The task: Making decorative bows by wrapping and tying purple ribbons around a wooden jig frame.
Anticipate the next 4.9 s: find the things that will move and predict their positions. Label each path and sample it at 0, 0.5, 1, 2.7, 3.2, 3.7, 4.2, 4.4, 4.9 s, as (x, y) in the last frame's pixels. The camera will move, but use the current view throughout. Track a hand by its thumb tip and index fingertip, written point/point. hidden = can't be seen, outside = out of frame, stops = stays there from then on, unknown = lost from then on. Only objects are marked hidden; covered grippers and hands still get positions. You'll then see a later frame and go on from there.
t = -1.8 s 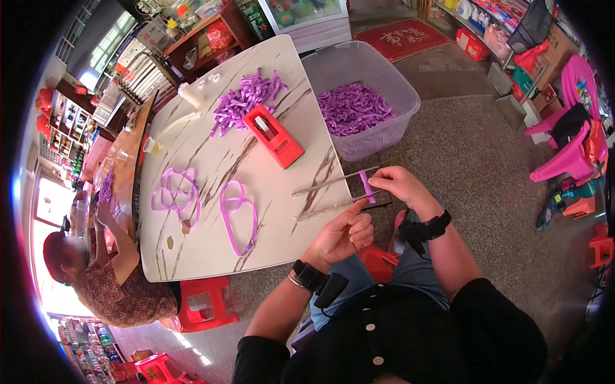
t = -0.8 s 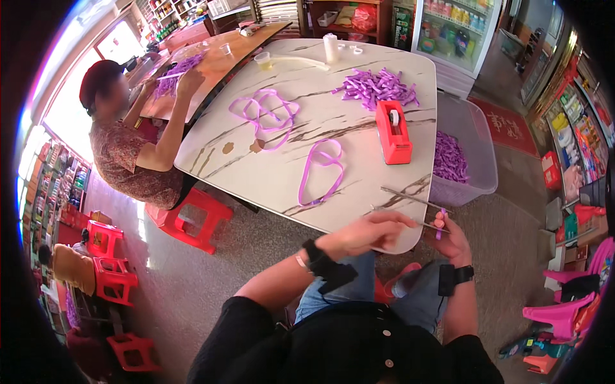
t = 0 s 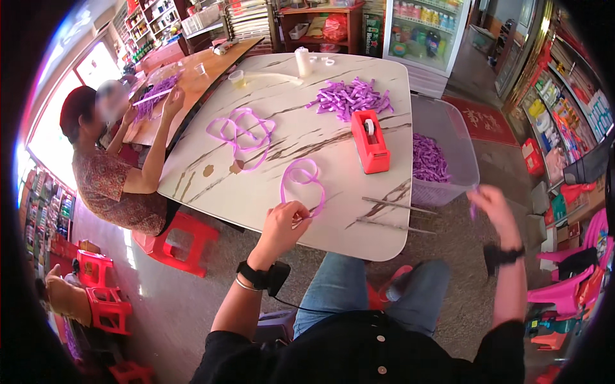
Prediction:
purple ribbon loop: (303, 185) (366, 232) (398, 231) (396, 203) (371, 212) (403, 243) (409, 271) (425, 271) (427, 250)
left hand: (308, 221)/(304, 216) (345, 192)/(351, 190) (384, 226)/(388, 234) (395, 154)/(405, 138) (311, 166)/(325, 143) (319, 252)/(327, 248) (409, 263)/(408, 267) (432, 259)/(429, 265) (441, 243)/(435, 247)
right hand: (475, 195)/(472, 198) (379, 189)/(361, 190) (443, 216)/(438, 217) (393, 251)/(380, 256) (425, 274)/(423, 267) (466, 240)/(468, 227) (449, 267)/(444, 259) (440, 268)/(430, 272) (452, 252)/(448, 261)

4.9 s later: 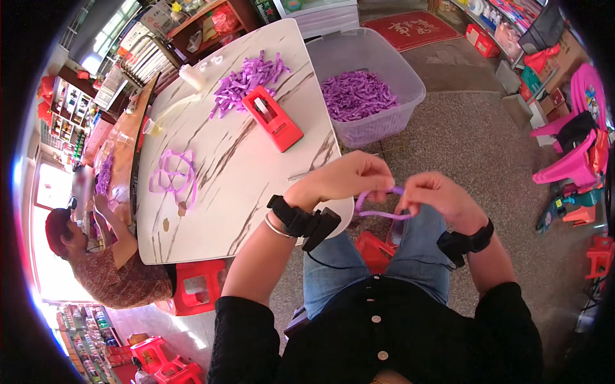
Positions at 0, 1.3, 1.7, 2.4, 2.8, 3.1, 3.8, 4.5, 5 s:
purple ribbon loop: (377, 204) (362, 171) (361, 174) (367, 189) (380, 221) (382, 231) (390, 234) (349, 119) (354, 137)
left hand: (388, 190)/(387, 194) (356, 152)/(357, 149) (358, 155)/(356, 152) (362, 158)/(356, 156) (360, 155)/(355, 153) (357, 152)/(350, 152) (358, 152)/(351, 150) (357, 163)/(353, 164) (354, 161)/(351, 161)
right hand: (408, 192)/(409, 204) (367, 174)/(362, 174) (364, 175)/(360, 176) (373, 222)/(368, 222) (395, 294)/(392, 291) (400, 311)/(400, 307) (412, 315)/(410, 311) (331, 58)/(320, 65) (338, 85)/(329, 90)

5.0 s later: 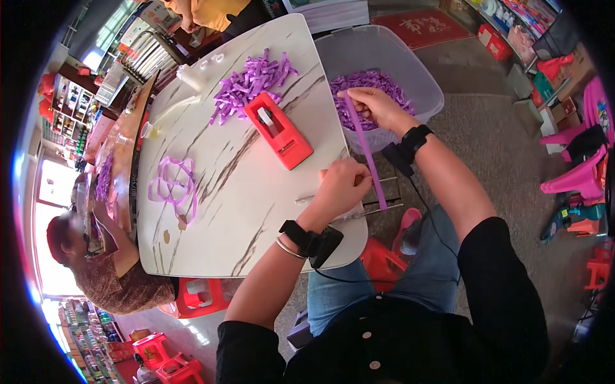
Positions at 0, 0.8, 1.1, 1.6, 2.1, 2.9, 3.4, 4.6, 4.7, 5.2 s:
purple ribbon loop: (367, 154) (380, 190) (382, 199) (373, 227) (375, 232) (382, 229) (390, 228) (377, 181) (378, 191) (379, 194)
right hand: (351, 93)/(340, 98) (373, 170)/(370, 176) (387, 222)/(381, 227) (377, 296)/(362, 286) (382, 300)/(370, 289) (394, 288)/(384, 285) (404, 286)/(394, 284) (373, 151)/(362, 151) (376, 167)/(367, 167) (384, 210)/(383, 213)

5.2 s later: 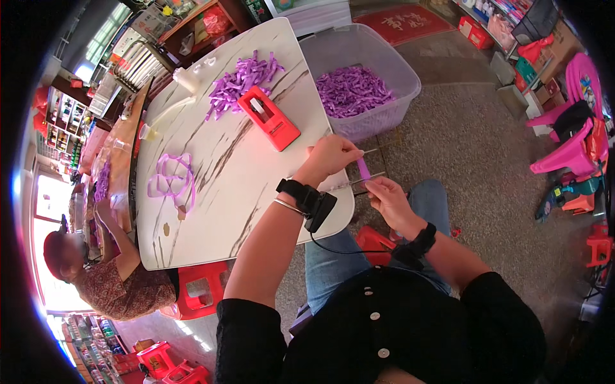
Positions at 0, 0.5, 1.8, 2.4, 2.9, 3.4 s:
piece of clear tape: hidden hidden hidden (288, 136) (336, 137) (361, 167)
left hand: (359, 156)/(351, 156) (355, 155)/(351, 155) (358, 198)/(364, 187) (360, 201)/(354, 204) (358, 201)/(368, 188) (356, 199)/(371, 182)
right hand: (370, 184)/(369, 187) (369, 184)/(366, 185) (261, 115)/(269, 119) (289, 139)/(296, 143) (337, 133)/(344, 137) (366, 165)/(377, 165)

